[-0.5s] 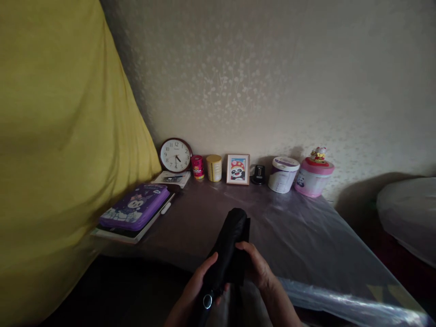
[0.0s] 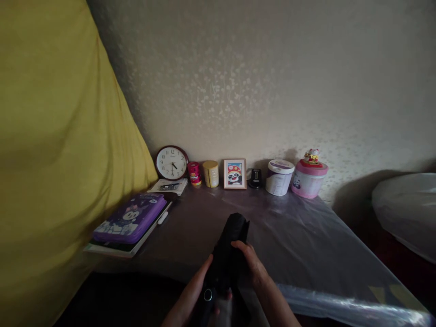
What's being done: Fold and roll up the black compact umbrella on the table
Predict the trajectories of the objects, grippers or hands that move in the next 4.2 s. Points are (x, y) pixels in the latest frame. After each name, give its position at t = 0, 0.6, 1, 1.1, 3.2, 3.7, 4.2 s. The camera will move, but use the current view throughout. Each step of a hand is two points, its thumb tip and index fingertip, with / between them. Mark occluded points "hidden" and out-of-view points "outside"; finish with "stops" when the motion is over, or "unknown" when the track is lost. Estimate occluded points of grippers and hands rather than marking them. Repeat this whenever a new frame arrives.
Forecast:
black compact umbrella: (226, 257) (224, 254) (219, 252) (219, 252) (240, 239) (238, 236) (229, 236)
left hand: (212, 255)/(225, 266) (214, 284)/(205, 256) (200, 276)/(187, 258) (200, 285)/(191, 253) (216, 287)/(209, 312) (216, 275)/(209, 295) (222, 268)/(218, 272)
right hand: (235, 242)/(232, 240) (238, 251)/(242, 234) (245, 255)/(249, 234) (244, 253)/(249, 235) unknown

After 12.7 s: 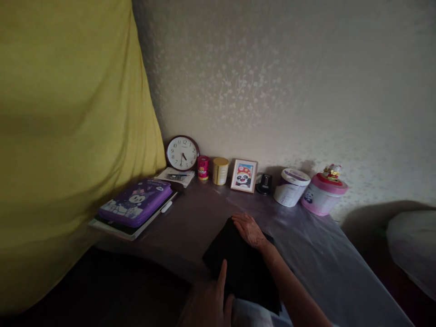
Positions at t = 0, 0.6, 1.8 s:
right hand: (236, 222)/(230, 219) (229, 236)/(223, 233) (277, 254)/(274, 251)

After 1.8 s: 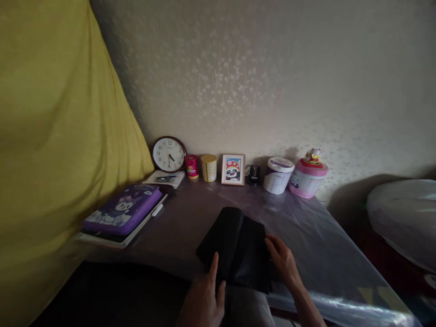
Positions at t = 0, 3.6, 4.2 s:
right hand: (266, 239)/(264, 236) (226, 223)/(221, 220) (221, 221)/(215, 218)

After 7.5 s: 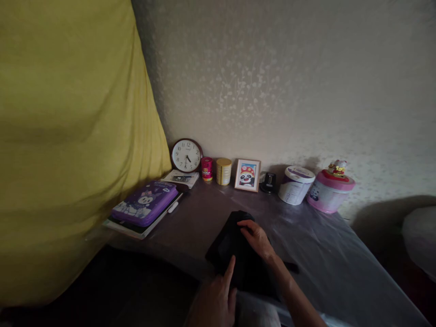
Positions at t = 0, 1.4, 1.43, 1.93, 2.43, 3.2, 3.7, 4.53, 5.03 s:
left hand: (232, 291)/(231, 258) (230, 289)/(223, 258) (230, 288)/(223, 258) (228, 285)/(223, 258) (228, 281)/(222, 256) (226, 271)/(220, 251) (227, 281)/(223, 254) (226, 282)/(223, 255) (227, 289)/(223, 257)
right hand: (242, 229)/(238, 225) (234, 223)/(228, 222) (237, 221)/(232, 218) (271, 241)/(269, 237) (268, 237)/(267, 232) (249, 274)/(242, 259) (279, 259)/(276, 252) (259, 237)/(257, 231) (240, 230)/(245, 219)

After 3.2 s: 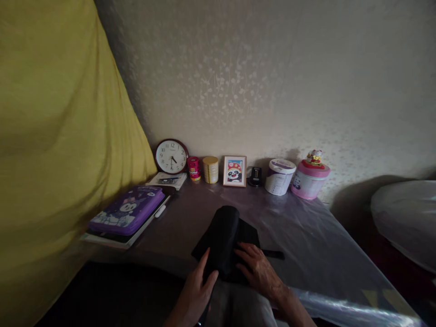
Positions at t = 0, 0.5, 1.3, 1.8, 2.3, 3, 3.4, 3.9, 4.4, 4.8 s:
left hand: (216, 267)/(210, 248) (218, 276)/(213, 251) (217, 278)/(213, 252) (219, 284)/(213, 254) (220, 286)/(222, 252) (219, 283)/(215, 253) (218, 283)/(215, 254) (215, 272)/(211, 246) (215, 271)/(211, 246) (212, 265)/(208, 244)
right hand: (239, 265)/(232, 252) (267, 247)/(264, 241) (246, 229)/(245, 223) (228, 225)/(233, 213) (227, 226)/(229, 217) (233, 224)/(228, 219) (227, 234)/(221, 229) (259, 228)/(256, 226) (252, 229)/(249, 224) (240, 256)/(233, 247)

